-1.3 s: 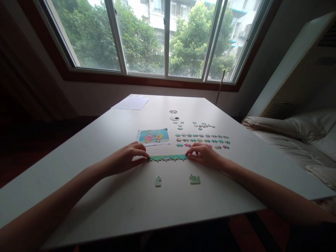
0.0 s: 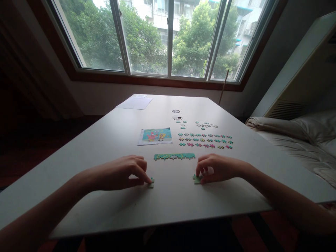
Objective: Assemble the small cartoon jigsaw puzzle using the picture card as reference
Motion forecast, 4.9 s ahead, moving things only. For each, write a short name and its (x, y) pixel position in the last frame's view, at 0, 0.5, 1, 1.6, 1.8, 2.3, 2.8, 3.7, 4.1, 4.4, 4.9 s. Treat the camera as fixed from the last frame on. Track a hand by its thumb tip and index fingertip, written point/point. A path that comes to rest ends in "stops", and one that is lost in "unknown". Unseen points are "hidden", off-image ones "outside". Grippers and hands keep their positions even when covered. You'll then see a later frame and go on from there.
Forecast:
left hand: (144, 182)/(152, 188) (144, 179)/(152, 183) (144, 159)/(155, 158) (146, 160)/(156, 160) (147, 171)/(158, 157) (150, 182)/(160, 156) (150, 180)/(160, 157) (150, 177)/(159, 157) (150, 184)/(161, 160) (150, 182)/(160, 160) (148, 166)/(155, 158)
right hand: (204, 184)/(199, 179) (204, 182)/(200, 178) (199, 163)/(194, 160) (200, 164)/(194, 160) (200, 174)/(194, 165) (200, 183)/(200, 174) (200, 182)/(200, 175) (200, 183)/(199, 175) (200, 182)/(199, 175) (200, 182)/(199, 175) (201, 171)/(201, 168)

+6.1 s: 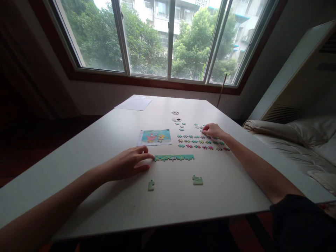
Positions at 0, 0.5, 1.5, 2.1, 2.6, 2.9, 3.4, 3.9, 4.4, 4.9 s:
teal puzzle edge piece: (202, 131) (202, 129) (156, 153) (156, 155) (155, 163) (155, 163) (154, 163) (154, 163) (154, 163) (166, 156)
left hand: (147, 165)/(154, 160) (147, 166)/(153, 160) (157, 154)/(156, 156) (155, 155)/(154, 158) (143, 164)/(151, 162) (144, 167)/(154, 165) (144, 167)/(153, 166) (144, 168)/(153, 166) (144, 168)/(153, 166) (145, 165)/(151, 166)
right hand: (202, 132)/(203, 132) (201, 132)/(202, 131) (160, 157)/(162, 155) (162, 157)/(161, 157) (159, 163)/(159, 163) (159, 164)/(159, 163) (160, 163)/(158, 163) (160, 163)/(158, 163) (160, 163)/(158, 163) (174, 156)/(174, 157)

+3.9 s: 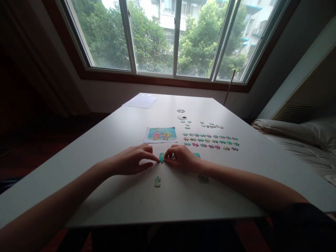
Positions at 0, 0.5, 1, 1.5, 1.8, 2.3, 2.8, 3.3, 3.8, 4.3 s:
teal puzzle edge piece: (162, 160) (162, 160) (175, 152) (201, 166) (201, 170) (200, 171) (201, 172) (201, 171) (204, 162) (205, 166)
left hand: (151, 164)/(159, 163) (151, 164)/(159, 163) (152, 161)/(158, 162) (157, 164)/(163, 165) (157, 164)/(163, 166) (170, 173)/(176, 172) (198, 199)/(203, 183) (199, 198)/(202, 182) stops
right hand: (167, 160)/(165, 160) (167, 160)/(165, 160) (181, 153)/(180, 154) (207, 166)/(207, 167) (206, 170)/(206, 171) (205, 172)/(205, 172) (205, 170)/(199, 169) (203, 170)/(197, 172) (205, 162)/(201, 160) (206, 163)/(205, 162)

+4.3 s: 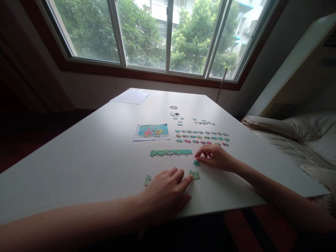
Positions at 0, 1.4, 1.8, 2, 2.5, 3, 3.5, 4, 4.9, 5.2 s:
teal puzzle edge piece: (196, 163) (181, 159) (167, 154) (164, 154) (163, 158) (151, 167) (148, 174) stops
left hand: (187, 195)/(193, 181) (171, 164)/(173, 164) (167, 158)/(164, 163) (163, 153)/(162, 157) (164, 155)/(162, 159) (135, 164)/(138, 167) (132, 187)/(147, 185) (132, 188)/(148, 185) (134, 185)/(146, 182) (133, 184)/(146, 183)
right hand: (198, 160)/(197, 159) (186, 164)/(184, 158) (169, 161)/(171, 154) (168, 161)/(169, 157) (168, 157)/(164, 157) (157, 168)/(157, 168) (155, 174)/(153, 173) (152, 173)/(147, 176) (199, 179)/(194, 174) (199, 180)/(193, 175)

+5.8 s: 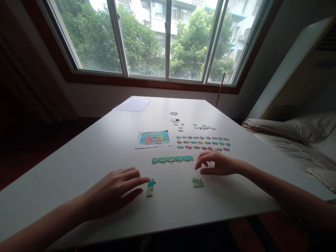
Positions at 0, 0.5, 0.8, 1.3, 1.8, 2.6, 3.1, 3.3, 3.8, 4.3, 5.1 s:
teal puzzle edge piece: (204, 126) (204, 126) (204, 125) (199, 120) (158, 160) (152, 154) (154, 156) (152, 167) (151, 175) stops
left hand: (139, 187)/(151, 182) (142, 158)/(148, 159) (140, 158)/(145, 161) (142, 159)/(146, 161) (154, 164)/(154, 167) (152, 158)/(149, 162) (153, 160)/(151, 163) (145, 166)/(145, 169) (138, 193)/(149, 189) (138, 194)/(150, 188) (137, 184)/(145, 182)
right hand: (202, 172)/(197, 170) (208, 123)/(208, 124) (204, 124)/(205, 123) (199, 122)/(199, 122) (159, 160)/(157, 156) (158, 159)/(157, 154) (157, 161)/(158, 156) (156, 171)/(157, 164) (155, 178)/(155, 172) (157, 179)/(154, 181) (183, 134)/(181, 136)

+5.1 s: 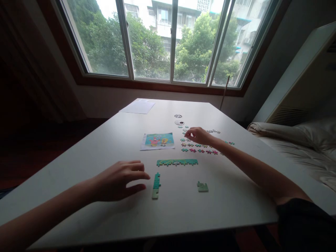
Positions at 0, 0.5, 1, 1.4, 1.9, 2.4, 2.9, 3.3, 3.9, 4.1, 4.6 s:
teal puzzle piece: (199, 128) (199, 128) (199, 126) (178, 163) (177, 176) stops
teal puzzle piece: (185, 133) (185, 133) (185, 133) (185, 133) (184, 132) (184, 132) (187, 172) stops
left hand: (144, 185)/(150, 182) (145, 174)/(150, 177) stops
right hand: (187, 137)/(185, 138) (203, 127)/(200, 126) (197, 126)/(198, 126) (180, 162)/(180, 160) (183, 139)/(182, 140) (186, 134)/(186, 133) (191, 173)/(189, 170) (185, 146)/(186, 146) (186, 127)/(187, 126) (188, 128)/(188, 126) (188, 126)/(189, 126)

